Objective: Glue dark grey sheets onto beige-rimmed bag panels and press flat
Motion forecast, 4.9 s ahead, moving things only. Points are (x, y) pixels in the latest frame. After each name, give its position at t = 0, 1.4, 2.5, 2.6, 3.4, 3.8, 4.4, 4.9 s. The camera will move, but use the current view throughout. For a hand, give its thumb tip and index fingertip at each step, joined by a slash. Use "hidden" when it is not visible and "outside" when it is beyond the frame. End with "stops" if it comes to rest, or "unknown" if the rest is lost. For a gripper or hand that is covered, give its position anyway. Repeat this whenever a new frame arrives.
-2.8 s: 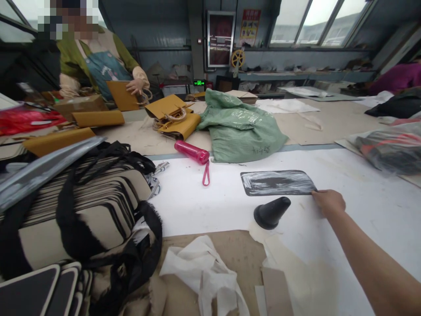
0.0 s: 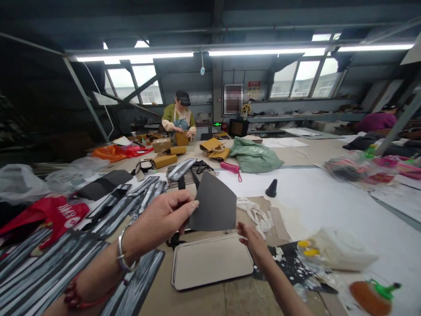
dark grey glue-coated sheet: (214, 205) (213, 260) stops
left hand: (199, 204)/(192, 217) (176, 268)/(175, 278) (179, 267)/(178, 278) stops
right hand: (244, 223)/(237, 224) (245, 257)/(249, 262) (249, 257)/(248, 261) (249, 258)/(249, 261) (248, 257)/(249, 263) (249, 258)/(249, 261) (249, 258)/(250, 262) (249, 258)/(251, 265)

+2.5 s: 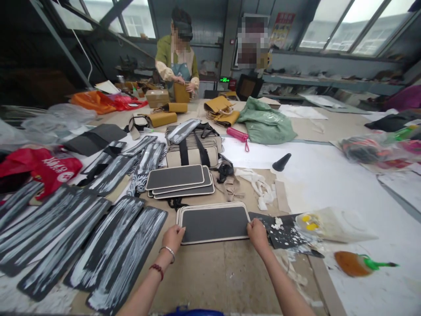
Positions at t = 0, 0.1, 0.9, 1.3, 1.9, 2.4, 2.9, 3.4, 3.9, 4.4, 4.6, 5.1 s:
left hand: (184, 226)/(183, 235) (184, 227)/(183, 235) (184, 228)/(184, 234) (183, 227)/(183, 235) (184, 227)/(183, 234) (184, 227)/(184, 233) (183, 228)/(184, 232) (183, 227)/(183, 234) (180, 225)/(179, 223) (208, 220)/(204, 205) stops
right hand: (251, 224)/(250, 226) (251, 224)/(250, 226) (250, 223)/(250, 228) (251, 224)/(250, 226) (250, 224)/(250, 226) (250, 224)/(251, 229) (250, 224)/(251, 230) (250, 225)/(252, 225) (250, 224)/(251, 226) (248, 221)/(249, 220) (215, 218)/(219, 205) (230, 216)/(233, 201)

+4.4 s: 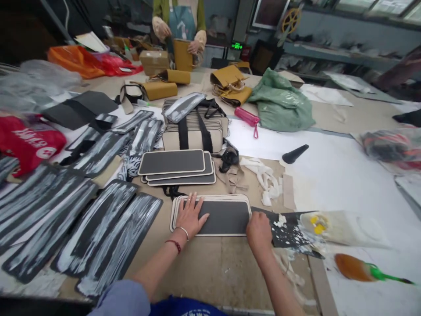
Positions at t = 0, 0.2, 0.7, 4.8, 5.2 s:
dark grey glue-coated sheet: (218, 218) (215, 217) (215, 217) (182, 163) (184, 162)
beige bag panel: (216, 218) (216, 218) (216, 218) (182, 163) (184, 162)
right hand: (249, 218)/(249, 216) (213, 213)/(219, 199) (229, 211)/(234, 194) (198, 145)/(200, 149) (165, 120)/(168, 118)

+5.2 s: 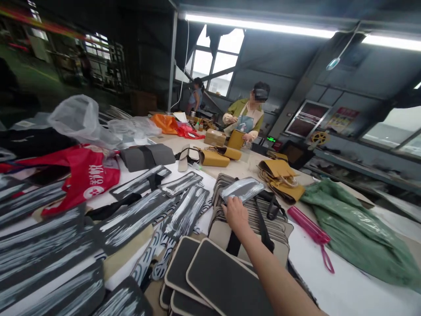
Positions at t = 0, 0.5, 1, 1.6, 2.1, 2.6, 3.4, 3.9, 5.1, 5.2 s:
dark grey glue-coated sheet: (242, 190) (248, 193) hidden hidden hidden hidden hidden hidden outside outside
right hand: (226, 206)/(229, 204) (265, 211)/(262, 213) unknown

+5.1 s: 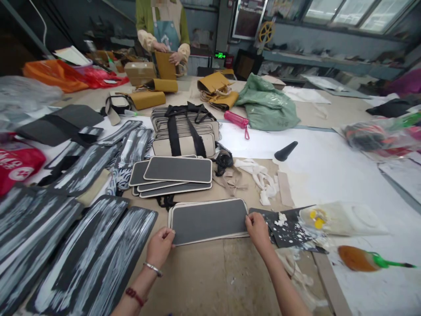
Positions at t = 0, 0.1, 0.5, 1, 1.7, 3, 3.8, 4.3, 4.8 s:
left hand: (175, 231)/(173, 236) (175, 231)/(173, 236) (173, 232)/(172, 236) (174, 231)/(173, 237) (176, 230)/(174, 236) (175, 230)/(174, 235) (176, 231)/(174, 236) (174, 233)/(173, 237) (202, 221)/(200, 205)

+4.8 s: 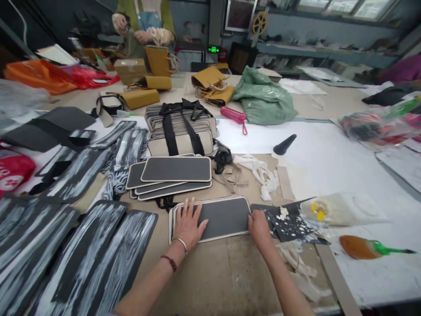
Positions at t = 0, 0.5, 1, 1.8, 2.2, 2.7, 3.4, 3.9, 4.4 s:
dark grey glue-coated sheet: (214, 219) (216, 219) (214, 220) (213, 223) (206, 227) (206, 227) (212, 224) (214, 221) (209, 220)
beige bag panel: (214, 219) (214, 219) (214, 220) (214, 223) (207, 227) (206, 227) (214, 223) (215, 221) (208, 221)
left hand: (204, 221)/(201, 204) (202, 222)/(200, 205) (198, 226)/(192, 208) (166, 227)/(169, 218) (169, 223)/(168, 232) (169, 223)/(167, 231) (174, 222)/(176, 224) (191, 216)/(187, 204) (261, 241)/(253, 214)
right hand: (252, 215)/(252, 217) (203, 221)/(206, 202) (254, 221)/(252, 221) (248, 218)/(247, 221) (244, 218)/(246, 226) (241, 219)/(241, 225) unknown

